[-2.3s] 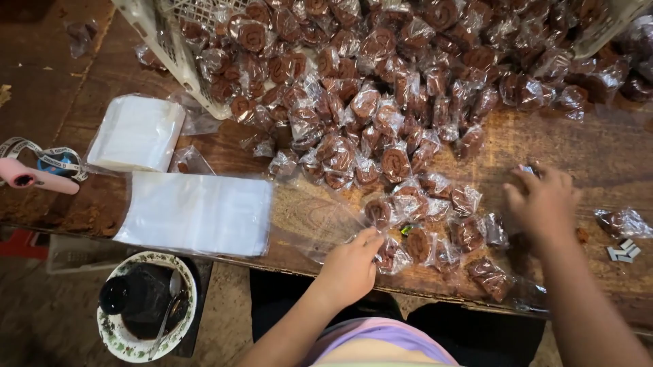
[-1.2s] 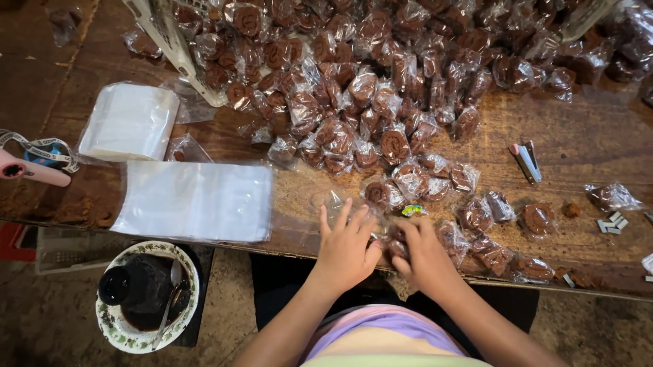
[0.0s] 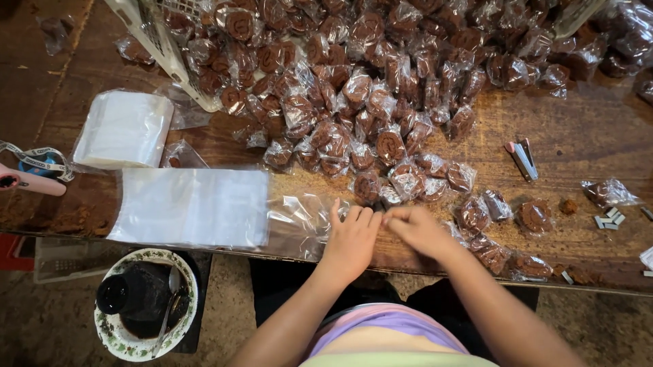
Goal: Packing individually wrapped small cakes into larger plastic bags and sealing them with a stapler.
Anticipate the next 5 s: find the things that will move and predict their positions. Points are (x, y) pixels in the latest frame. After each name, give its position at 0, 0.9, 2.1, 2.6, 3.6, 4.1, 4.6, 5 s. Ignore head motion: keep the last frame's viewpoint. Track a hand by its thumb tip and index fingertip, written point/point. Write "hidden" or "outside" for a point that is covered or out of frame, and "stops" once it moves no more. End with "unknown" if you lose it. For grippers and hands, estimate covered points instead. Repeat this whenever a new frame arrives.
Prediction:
clear plastic bag: (306, 224) (302, 221) (323, 222) (339, 222) (374, 236) (381, 241) (378, 231) (374, 226)
wrapped chocolate roll cake: (367, 187) (387, 192) (319, 215) (322, 201) (351, 203) hidden hidden hidden
left hand: (371, 234)/(376, 217) (356, 213)/(354, 206) (357, 270)/(380, 235) (397, 286)/(417, 257) (346, 213)/(332, 185) (352, 218)/(351, 193) (373, 217)/(368, 189) (375, 225)/(369, 193)
right hand: (388, 225)/(378, 228) (395, 194)/(404, 181) (362, 242)/(366, 206) (359, 245)/(350, 254) (368, 256)/(358, 237) (379, 241)/(368, 212) (363, 245)/(376, 216) (367, 233)/(375, 227)

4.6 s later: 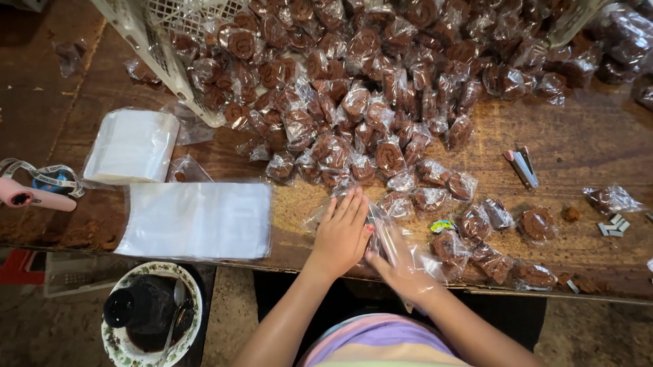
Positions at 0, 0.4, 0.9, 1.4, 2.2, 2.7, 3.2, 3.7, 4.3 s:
clear plastic bag: (377, 240) (374, 235) (360, 232) (330, 219) (325, 218) (333, 226) stops
wrapped chocolate roll cake: (450, 250) (450, 250) (446, 250) (470, 222) hidden hidden hidden hidden hidden
wrapped chocolate roll cake: (396, 206) (396, 206) (396, 206) (396, 206) (396, 206) (396, 206) (396, 206) (401, 208) (423, 209)
left hand: (373, 225)/(367, 198) (375, 234)/(368, 202) (349, 240)/(341, 192) (385, 251)/(368, 242) (368, 262)/(385, 228) (326, 250)/(351, 206) (332, 240)/(306, 188) (346, 243)/(307, 184) (356, 236)/(364, 203)
right hand: (363, 254)/(376, 224) (368, 242)/(375, 235) (434, 275)/(439, 233) (464, 223)/(478, 220) (382, 230)/(371, 225) (349, 233)/(343, 206) (345, 241)/(371, 241) (401, 229)/(391, 208) (420, 227)/(424, 201)

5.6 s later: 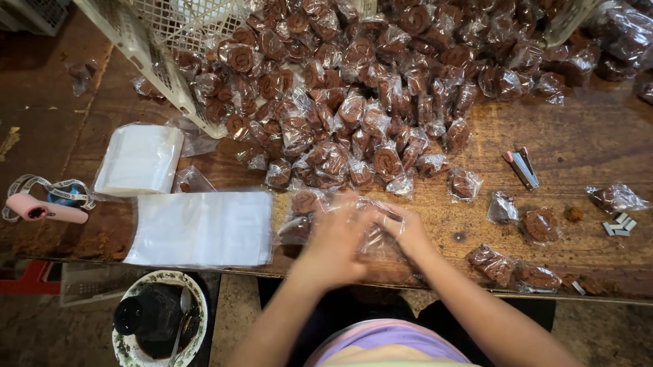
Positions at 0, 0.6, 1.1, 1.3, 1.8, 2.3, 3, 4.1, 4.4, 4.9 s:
white paper label: hidden hidden hidden hidden hidden hidden hidden (543, 252) (572, 243) (414, 234)
left hand: (362, 268)/(375, 208) (352, 257)/(352, 207) (363, 254)/(354, 215) (361, 259)/(354, 215) (359, 257)/(356, 217) (366, 274)/(366, 229) (378, 260)/(355, 220) (375, 255)/(356, 218) (374, 257)/(355, 218) (337, 218)/(315, 194)
right hand: (372, 218)/(376, 204) (363, 229)/(354, 223) (372, 272)/(355, 266) (365, 259)/(354, 262) (354, 258)/(349, 259) (379, 266)/(369, 254) outside (555, 247)/(553, 244) (584, 231)/(589, 223) (434, 233)/(431, 232)

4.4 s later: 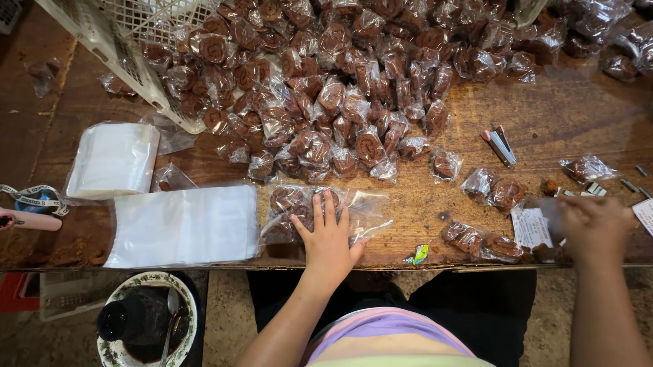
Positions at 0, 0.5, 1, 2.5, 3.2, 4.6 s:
clear plastic bag: (322, 215) (324, 215) (319, 212) (328, 216) (362, 267) (388, 246)
white paper label: (553, 216) (403, 218) (386, 218) (327, 216) hidden hidden
left hand: (365, 243)/(345, 205) (327, 206)/(302, 184) (380, 221)/(376, 200) (352, 246)/(355, 216) (350, 241)/(361, 235) (383, 234)/(370, 225)
right hand: (564, 204)/(568, 196) (423, 216)/(419, 215) (387, 222)/(385, 219) (387, 239)/(381, 234) (364, 264)/(354, 251) (395, 230)/(392, 238)

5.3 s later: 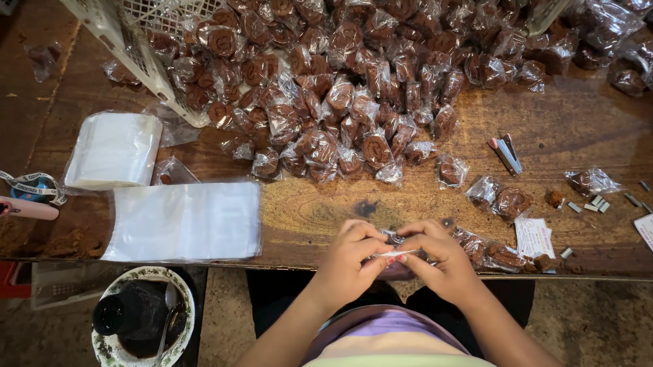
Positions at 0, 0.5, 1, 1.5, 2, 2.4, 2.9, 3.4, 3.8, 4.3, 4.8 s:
small stapler: (505, 155) (505, 155) (507, 153) (512, 156) (477, 182) (389, 243) (384, 220) (372, 248) (381, 231) (384, 228) (409, 222)
clear plastic bag: (394, 255) (369, 226) (368, 228) (368, 229) (367, 226) (361, 228) (357, 230) (359, 228) (353, 228) (351, 233) (344, 224)
left hand: (391, 257)/(394, 250) (364, 240)/(370, 232) (363, 243)/(369, 235) (363, 244)/(367, 239) (364, 241)/(367, 237) (359, 238)/(362, 236) (358, 247)/(353, 242) (354, 243)/(353, 243) (354, 245)/(351, 244) (363, 253)/(350, 240) (330, 214)/(328, 219)
right hand: (402, 256)/(396, 254) (514, 166)/(525, 161) (509, 171)/(522, 162) (523, 168)/(528, 163) (477, 155)/(479, 165) (384, 236)/(381, 244) (380, 210)/(377, 229) (367, 252)/(360, 245) (379, 224)/(369, 230) (378, 223)/(370, 229) (403, 208)/(408, 197)

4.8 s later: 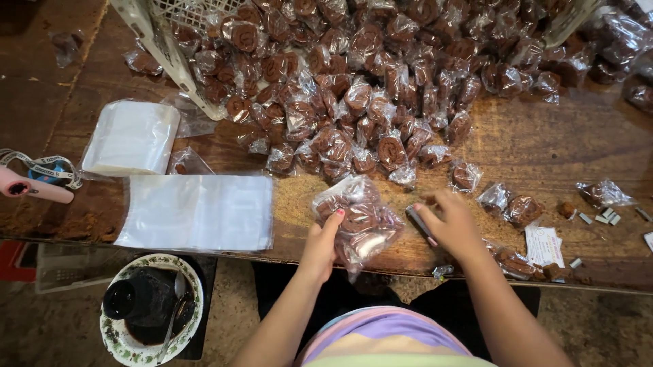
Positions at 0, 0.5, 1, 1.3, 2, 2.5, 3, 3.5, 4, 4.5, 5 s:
clear plastic bag: (357, 222) (625, 117) (619, 36) (619, 36) hidden hidden hidden hidden hidden hidden hidden
clear plastic bag: hidden (198, 212) (198, 213) (200, 212) (314, 214) (314, 215) (323, 219) (322, 215) (323, 214) (324, 212) (317, 213)
wrapped chocolate roll cake: (464, 176) (464, 176) (464, 172) (468, 168) (385, 209) (378, 244) (370, 231) (361, 217) (363, 213) (364, 216) (349, 218)
wrapped chocolate roll cake: hidden hidden hidden hidden (392, 169) (392, 169) (392, 169) (392, 169) (392, 169) (400, 163) (392, 215)
left hand: (344, 212)/(340, 217) (276, 223)/(258, 213) (243, 218)/(242, 213) (246, 210)/(255, 187) (346, 241)/(351, 218) (354, 251)/(360, 213) (376, 251)/(386, 211) (377, 249)/(384, 212) (377, 246)/(384, 213) (381, 252)/(395, 226) (377, 241)/(373, 229)
right hand: (417, 209)/(421, 199) (553, 182)/(556, 161) (449, 186)/(465, 163) (462, 174)/(458, 164) (383, 217)/(381, 195) (377, 238)/(356, 223) (369, 231)/(361, 219) (391, 225)/(380, 228) (402, 177)/(406, 163) (398, 177)/(396, 150) (391, 209)/(386, 201)

